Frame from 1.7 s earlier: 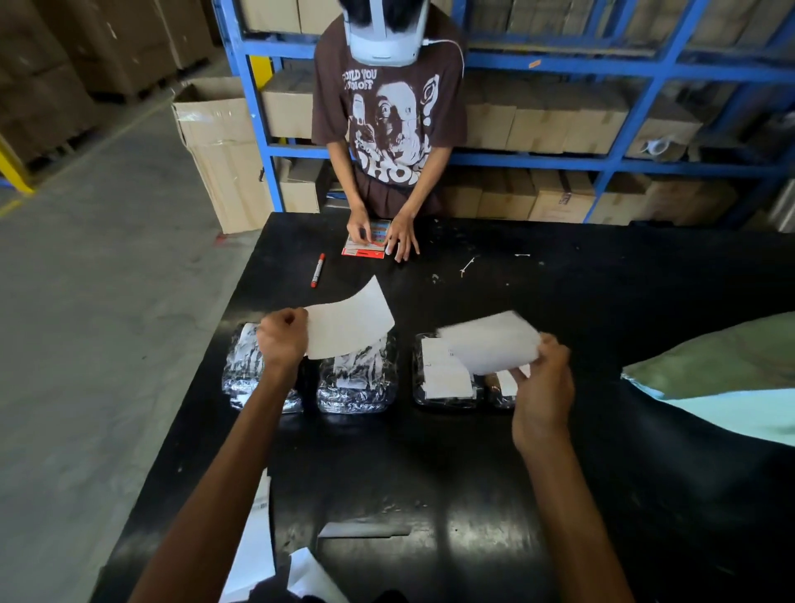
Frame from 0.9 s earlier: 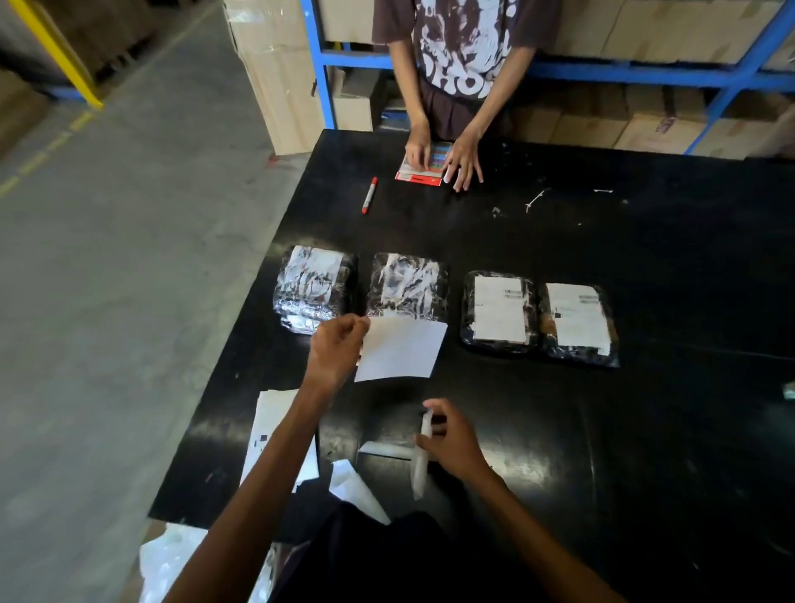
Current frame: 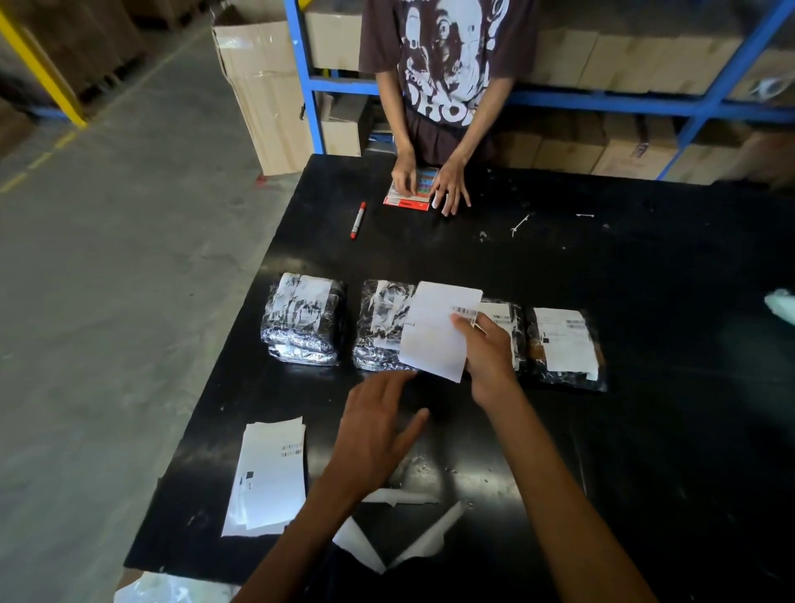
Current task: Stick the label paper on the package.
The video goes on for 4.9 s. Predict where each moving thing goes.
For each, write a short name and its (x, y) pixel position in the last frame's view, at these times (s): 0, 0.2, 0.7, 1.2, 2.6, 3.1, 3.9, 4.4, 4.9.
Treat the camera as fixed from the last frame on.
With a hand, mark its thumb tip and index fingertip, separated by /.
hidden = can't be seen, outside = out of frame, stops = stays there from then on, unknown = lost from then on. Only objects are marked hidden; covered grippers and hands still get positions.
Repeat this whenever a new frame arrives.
white shipping label: (439, 329) (430, 329) (411, 332) (402, 317) (399, 318) (397, 311) (576, 330) (584, 328) (584, 328)
black plastic-wrapped package: (385, 321) (385, 321) (385, 321) (385, 321) (385, 321) (398, 313) (575, 330) (581, 333) (581, 333)
left hand: (426, 409)/(415, 374) (390, 341)/(384, 330) (385, 315)/(380, 321) (382, 293)/(376, 303) (395, 310)/(387, 282) (388, 302)/(368, 288) (563, 322)/(537, 299) (527, 340)/(529, 323) (278, 471)/(272, 454)
right hand: (452, 321)/(449, 317) (447, 317)/(443, 309) (428, 311)/(425, 312) (413, 298)/(419, 296) (405, 313)/(409, 286) (405, 303)/(441, 286) (589, 319)/(621, 303) (563, 338)/(588, 311) (341, 450)/(336, 438)

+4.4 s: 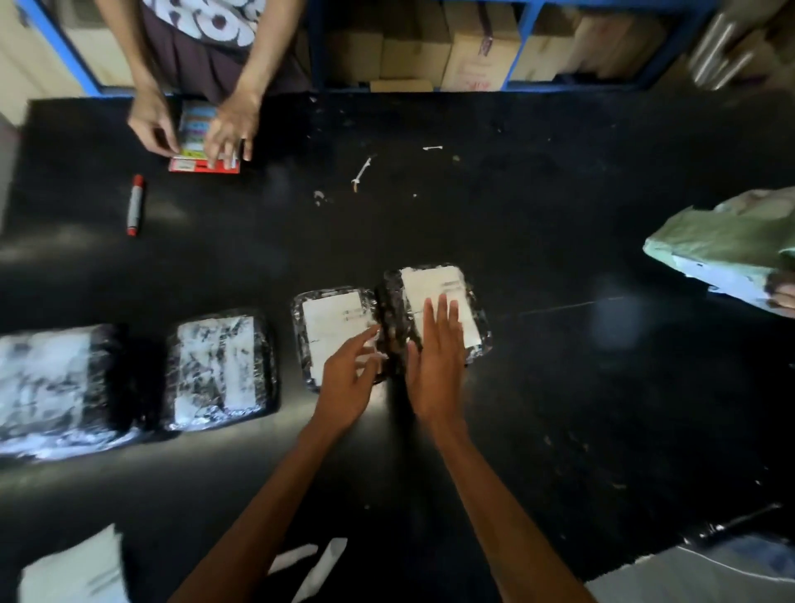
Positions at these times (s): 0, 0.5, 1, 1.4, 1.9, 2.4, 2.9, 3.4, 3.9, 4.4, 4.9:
white shipping label: hidden outside outside outside outside outside outside (2, 573) (33, 567) (130, 552) (152, 597)
label backing paper: hidden hidden outside outside outside outside outside outside (36, 568) (134, 554) (151, 599)
left hand: (374, 353)/(374, 327) outside outside outside outside outside outside (18, 493)/(49, 466) (58, 510)/(97, 478) (114, 517)/(79, 481) (54, 596)/(111, 559)
right hand: (413, 339)/(434, 301) (160, 576)/(155, 555) outside outside outside/(14, 574) (70, 572)/(49, 590) (152, 524)/(129, 536) outside outside outside (89, 601)/outside

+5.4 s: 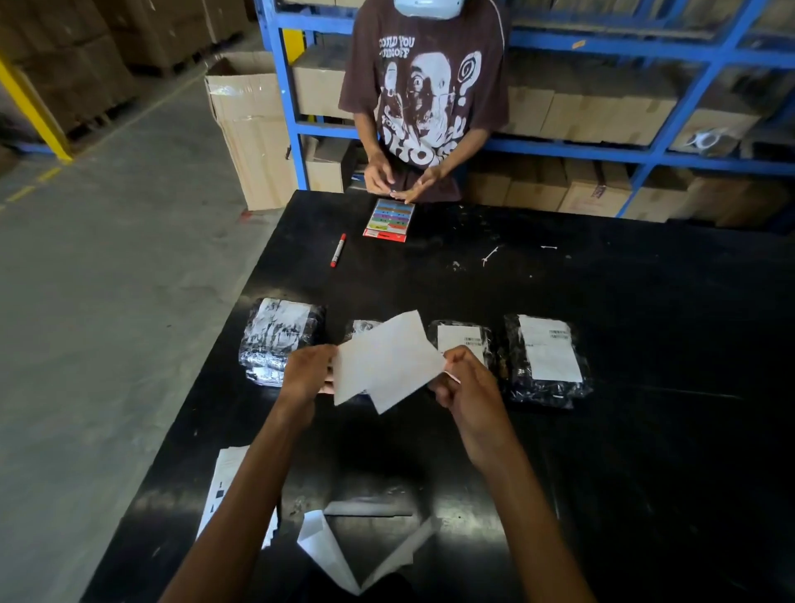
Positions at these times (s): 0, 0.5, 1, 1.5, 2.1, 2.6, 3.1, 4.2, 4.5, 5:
white shipping label: (379, 358) (365, 348) (353, 381) (361, 403) (400, 353) (326, 341) (275, 325) (279, 331) (282, 331) (285, 329)
label backing paper: (407, 377) (516, 372) (406, 497) (386, 490) stops
left hand: (332, 351)/(343, 358) (311, 334)/(320, 345) (311, 368)/(320, 373) (335, 391)/(343, 399) (385, 420)/(375, 400) (289, 355)/(289, 356) (236, 325)/(239, 331) (273, 325)/(274, 300) (271, 325)/(272, 300) (263, 318)/(251, 311)
right hand: (447, 367)/(444, 371) (547, 336)/(536, 346) (397, 480)/(413, 451) (416, 413)/(402, 420) (407, 344)/(408, 340) (331, 329)/(330, 327) (276, 315)/(282, 307) (282, 325)/(289, 302) (282, 332)/(290, 304) (281, 327)/(321, 309)

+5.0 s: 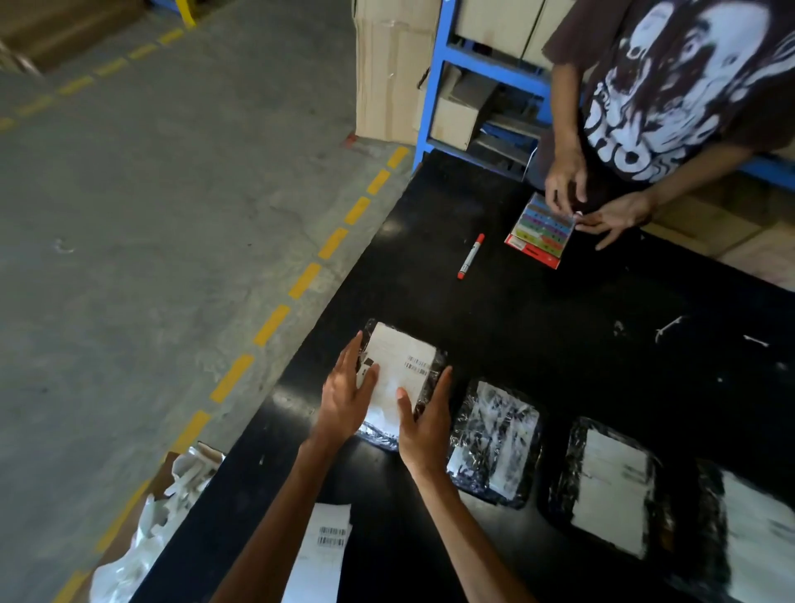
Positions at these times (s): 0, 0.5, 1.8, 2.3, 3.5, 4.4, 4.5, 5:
white shipping label: (397, 377) (529, 386) (639, 490) stops
black plastic-wrapped package: (396, 383) (529, 392) (631, 490) stops
white shipping label: hidden hidden (317, 599) outside outside outside outside outside
label backing paper: hidden hidden hidden (305, 583) (319, 592) (532, 563) (553, 566) outside
left hand: (377, 362)/(360, 335) (513, 383)/(482, 332) (405, 581)/(405, 538) outside/(261, 573) (261, 586)/(261, 586) (502, 531)/(489, 505) (522, 530)/(516, 516) (556, 571)/(544, 588)
right hand: (399, 387)/(451, 366) (548, 393)/(602, 365) (461, 566)/(460, 528) (341, 594)/(340, 595) (358, 585)/(361, 593) outside outside outside

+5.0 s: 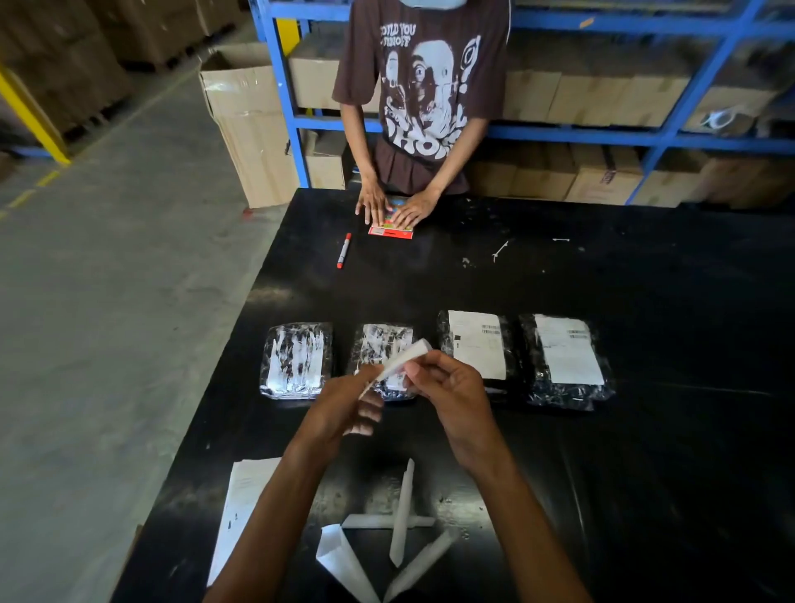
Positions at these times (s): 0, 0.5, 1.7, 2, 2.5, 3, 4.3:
white shipping label: (397, 364) (427, 378) (388, 412) (379, 379) (364, 319) (395, 395) (403, 368)
label backing paper: (397, 364) (426, 381) (411, 438) (428, 409) (491, 392) (400, 477) (451, 507)
left hand: (378, 365)/(384, 386) (402, 368)/(420, 354) (349, 375)/(349, 376) (322, 347)/(321, 347) (313, 298)/(303, 298) (346, 371)/(345, 372) (410, 438)/(378, 395)
right hand: (406, 369)/(403, 362) (428, 366)/(428, 364) (422, 425)/(424, 420) (465, 426)/(472, 424) (521, 411)/(530, 412) (411, 533)/(410, 522) (422, 350)/(419, 345)

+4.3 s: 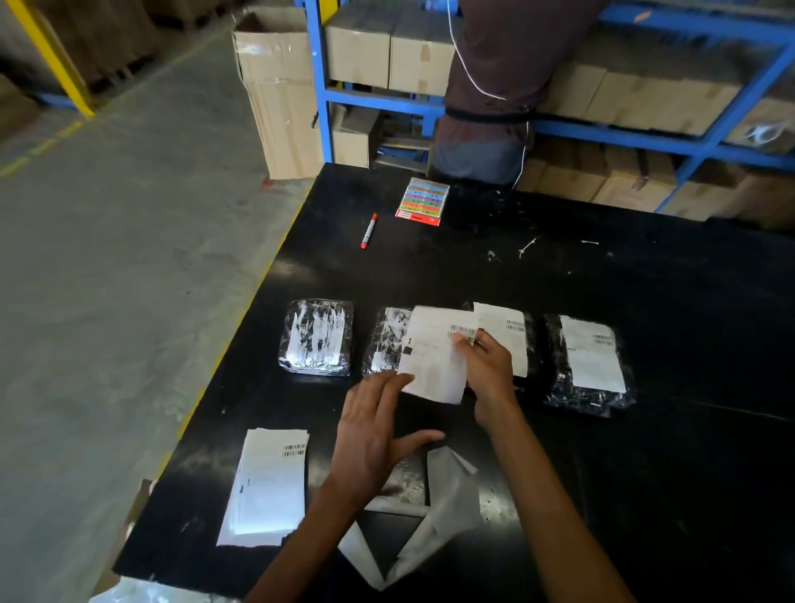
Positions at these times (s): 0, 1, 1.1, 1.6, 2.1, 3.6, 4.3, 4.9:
white shipping label: (437, 353) (404, 335) (406, 331) (408, 332) (409, 333) (403, 334) (434, 300) (601, 332)
black plastic-wrapped package: (390, 342) (390, 342) (390, 342) (390, 342) (390, 342) (390, 342) (433, 304) (598, 336)
left hand: (439, 423)/(408, 377) (381, 311)/(381, 318) (383, 309)/(381, 317) (389, 306)/(386, 315) (394, 311)/(384, 315) (396, 336)/(384, 307) (414, 308)/(394, 288) (598, 366)/(565, 323)
right hand: (453, 338)/(450, 332) (424, 334)/(426, 335) (425, 330)/(427, 330) (427, 325)/(429, 325) (429, 328)/(428, 329) (406, 348)/(419, 317) (449, 304)/(481, 283) (618, 341)/(643, 322)

